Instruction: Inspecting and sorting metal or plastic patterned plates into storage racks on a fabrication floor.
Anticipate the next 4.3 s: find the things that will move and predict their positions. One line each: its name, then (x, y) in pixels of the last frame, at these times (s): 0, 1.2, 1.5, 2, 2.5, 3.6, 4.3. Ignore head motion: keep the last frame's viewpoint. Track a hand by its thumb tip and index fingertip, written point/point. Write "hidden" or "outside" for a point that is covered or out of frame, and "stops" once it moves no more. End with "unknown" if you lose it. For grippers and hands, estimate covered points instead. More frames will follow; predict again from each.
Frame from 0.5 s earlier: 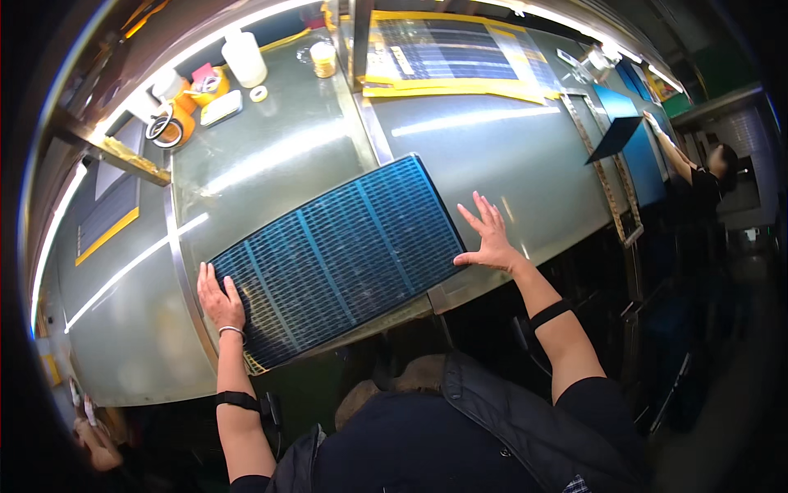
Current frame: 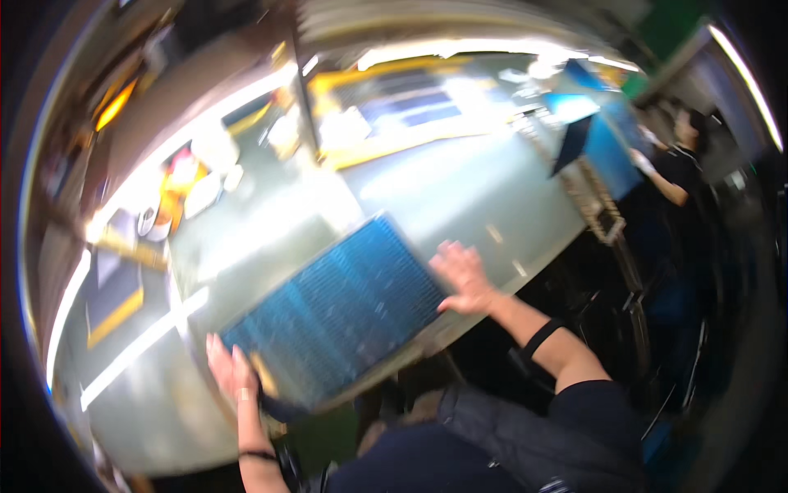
blue patterned rectangular plate: (332, 314) (326, 363) (328, 386) (182, 45) outside (378, 3) hidden
left hand: (233, 351)/(214, 336) (282, 433)/(271, 418) (218, 422)/(220, 417) unknown
right hand: (442, 307)/(434, 260) (455, 355)/(453, 319) (444, 322)/(428, 321) (439, 154)/(437, 157) outside (339, 72)/(348, 34) (339, 60)/(342, 46)

